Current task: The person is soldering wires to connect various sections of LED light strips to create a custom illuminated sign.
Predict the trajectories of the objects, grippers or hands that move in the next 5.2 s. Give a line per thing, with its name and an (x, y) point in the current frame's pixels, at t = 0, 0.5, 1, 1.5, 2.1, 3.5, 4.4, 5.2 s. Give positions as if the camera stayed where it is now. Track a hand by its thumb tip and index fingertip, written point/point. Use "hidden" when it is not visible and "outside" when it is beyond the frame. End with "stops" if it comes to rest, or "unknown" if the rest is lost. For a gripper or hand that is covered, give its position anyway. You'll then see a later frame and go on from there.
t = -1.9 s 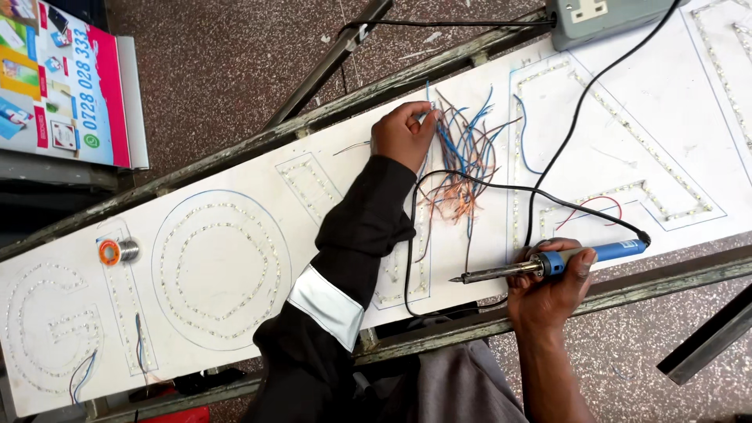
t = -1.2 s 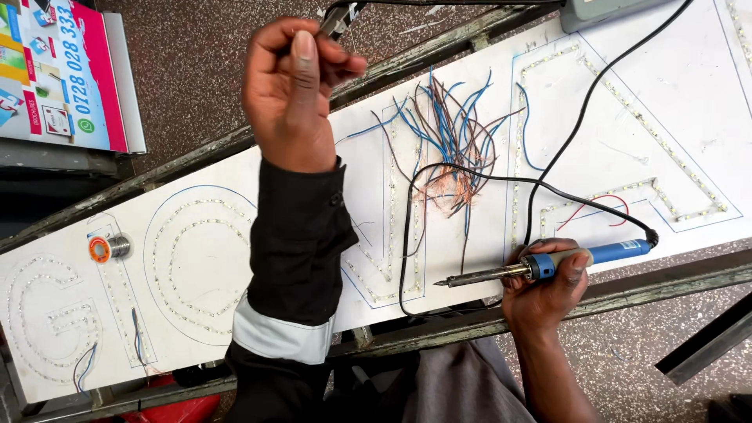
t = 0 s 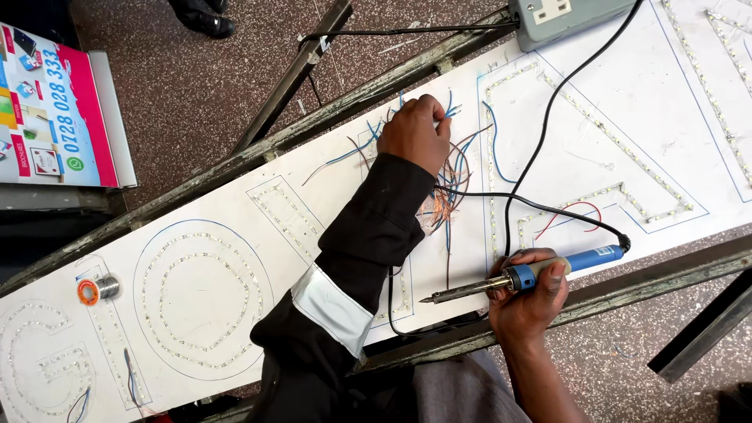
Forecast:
blue soldering iron: (523, 277) (521, 277) (522, 276) (524, 276) (395, 318) (184, 405) (217, 350) (212, 324)
orange solder spool: (96, 290) (96, 290) (96, 290) (96, 290) (96, 290) (96, 290) (174, 349) (93, 392)
short blue wire: hidden (445, 120) (404, 81) (362, 176) (184, 390) hidden hidden hidden
short brown wire: hidden hidden (346, 113) (308, 207) outside outside outside (183, 413)
left hand: (446, 123)/(438, 120) (440, 118)/(440, 115) (409, 91)/(403, 82) (364, 188)/(359, 184) (184, 408)/(187, 396) (101, 411)/(105, 408) (163, 379)/(137, 344) (184, 346)/(200, 337)
right hand: (565, 265)/(519, 264) (564, 265)/(519, 264) (561, 266)/(522, 266) (563, 267)/(524, 266) (404, 310)/(393, 308) (167, 406)/(191, 387) (204, 340)/(224, 336) (203, 315)/(219, 317)

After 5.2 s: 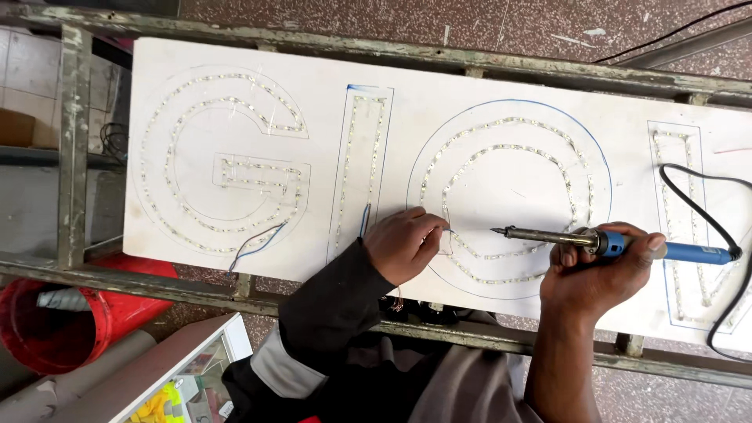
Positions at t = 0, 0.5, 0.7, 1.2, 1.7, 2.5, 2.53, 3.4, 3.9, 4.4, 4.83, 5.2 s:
blue soldering iron: (612, 244) (610, 239) (607, 237) (590, 241) (589, 241) (603, 235) (603, 235) (609, 253) (602, 251) (597, 252) (592, 249) (601, 253)
orange solder spool: (411, 244) (420, 263) stops
short blue wire: hidden (451, 218) (450, 216) (454, 232) (448, 230) (462, 232) (463, 232) (468, 259) (464, 231) (439, 235) (438, 198) (482, 252)
short brown wire: (397, 300) (383, 297) (392, 304) hidden hidden (401, 318) (405, 324) hidden hidden hidden hidden (438, 198)
left hand: (436, 232)/(445, 230) (440, 220)/(446, 239) (439, 222)/(451, 236) (448, 237)/(454, 251) (448, 236)/(455, 253) (452, 239)/(456, 259) (451, 241)/(454, 260) (461, 263)/(452, 273) (452, 237)/(452, 225) (435, 234)/(426, 231) (419, 200)/(406, 219) (449, 178)/(466, 187)
right hand: (664, 238)/(605, 239) (657, 233)/(603, 234) (655, 232)/(602, 234) (635, 231)/(585, 235) (636, 235)/(588, 234) (652, 229)/(603, 225) (654, 230)/(604, 226) (659, 247)/(606, 242) (652, 245)/(601, 240) (645, 246)/(596, 243) (640, 243)/(592, 239) (649, 247)/(595, 244)

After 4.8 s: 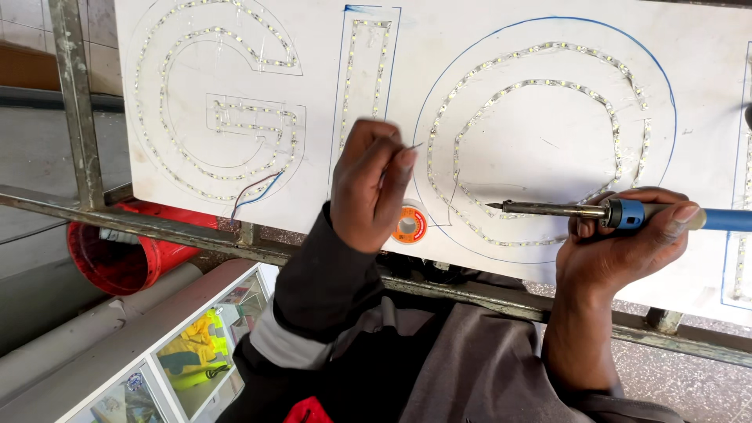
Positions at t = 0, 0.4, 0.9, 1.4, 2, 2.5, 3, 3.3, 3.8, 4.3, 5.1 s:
blue soldering iron: (629, 214) (639, 219) (649, 216) (641, 219) (639, 217) (627, 219) (615, 218) (607, 219) stops
short blue wire: (408, 149) (447, 224) (447, 224) (447, 217) (448, 211) (453, 203) (455, 207) (437, 196) stops
left hand: (408, 150)/(397, 172) (443, 122)/(468, 134) (405, 165)/(421, 120) (477, 197)/(446, 188) (435, 209)/(460, 189) (439, 214)/(440, 214) (438, 218)/(440, 212) (421, 209)/(433, 189) (437, 207)/(436, 199) stops
right hand: (694, 210)/(632, 201) (706, 216)/(635, 208) (719, 212)/(648, 205) (707, 216)/(641, 206) (706, 214)/(641, 205) (690, 214)/(629, 207) (677, 213)/(620, 204) (667, 214)/(611, 207) (664, 212)/(609, 204) (657, 210)/(607, 203) (665, 208)/(611, 201)

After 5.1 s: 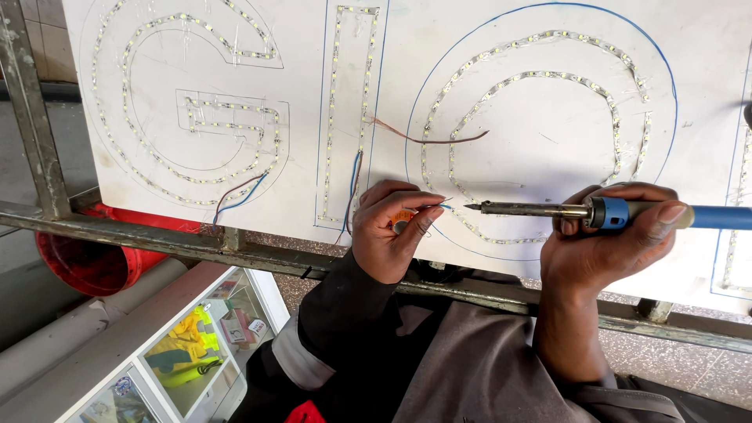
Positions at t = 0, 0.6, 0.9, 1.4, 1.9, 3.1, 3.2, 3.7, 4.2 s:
blue soldering iron: (612, 214) (604, 203) (603, 203) (600, 201) stops
right hand: (678, 210)/(618, 199) (671, 199)/(613, 191) (669, 199)/(612, 190) (666, 197)/(609, 189) (659, 199)/(606, 189) stops

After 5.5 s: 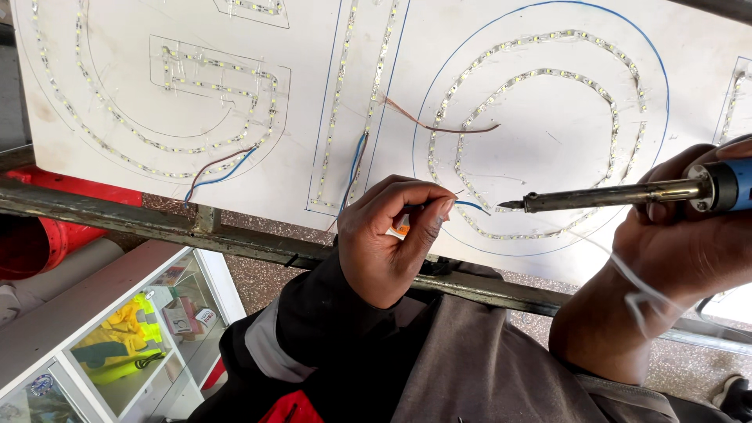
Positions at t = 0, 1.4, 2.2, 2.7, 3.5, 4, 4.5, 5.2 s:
blue soldering iron: (723, 187) hidden (722, 198) (723, 207) (722, 210) (727, 211) (724, 217) (723, 221)
short blue wire: (463, 203) (457, 214) (460, 215) (458, 214) (457, 217) (457, 218) stops
left hand: (444, 201)/(447, 199) (453, 207)/(441, 222) (452, 210)/(441, 225) (449, 209)/(438, 223) (448, 212)/(438, 225) (448, 213)/(437, 229) stops

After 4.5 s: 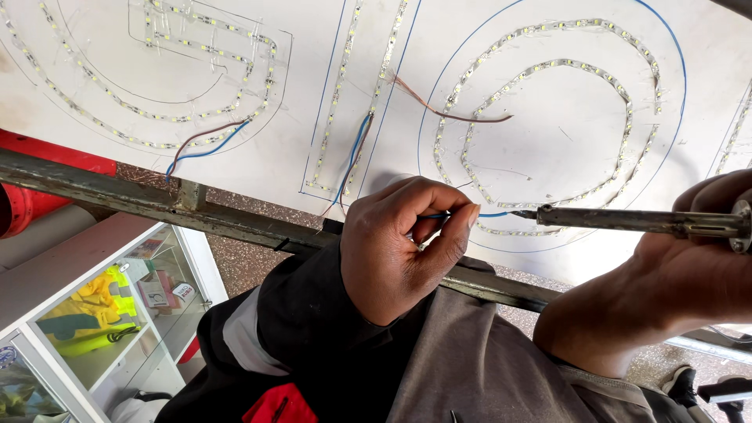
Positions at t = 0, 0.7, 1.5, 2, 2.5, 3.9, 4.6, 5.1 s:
blue soldering iron: (741, 227) (740, 231) (736, 223) (730, 224) (729, 226) (731, 238) stops
right hand: outside/(739, 241) outside/(730, 245) outside/(732, 238) outside/(723, 236) outside/(722, 233) outside/(719, 248) outside/(721, 243) outside/(708, 248)

